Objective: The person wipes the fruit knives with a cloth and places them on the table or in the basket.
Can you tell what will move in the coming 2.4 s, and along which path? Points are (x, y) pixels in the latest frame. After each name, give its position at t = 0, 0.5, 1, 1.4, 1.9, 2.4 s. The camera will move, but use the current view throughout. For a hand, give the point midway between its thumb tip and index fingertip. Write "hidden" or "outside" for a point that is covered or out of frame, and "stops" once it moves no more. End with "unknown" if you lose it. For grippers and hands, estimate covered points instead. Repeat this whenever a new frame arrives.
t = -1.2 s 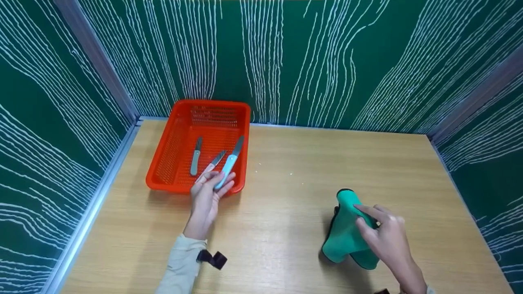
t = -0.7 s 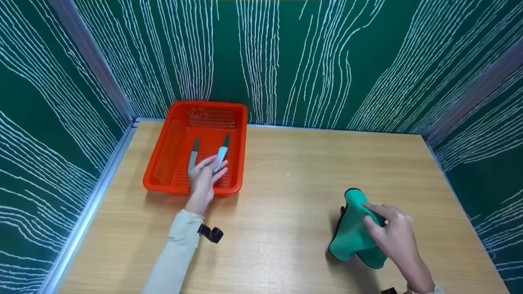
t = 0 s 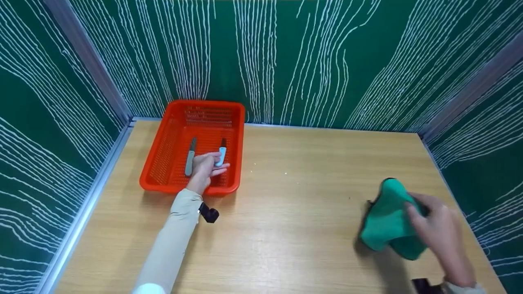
green cloth with black trim: (392, 220) (394, 224) (358, 228) (359, 229) (368, 234) (384, 237)
left hand: (230, 154) (231, 161) (232, 166) (232, 169) (234, 171) (235, 173)
right hand: (418, 194) (406, 201) (341, 225) (345, 228) (355, 233) (372, 237)

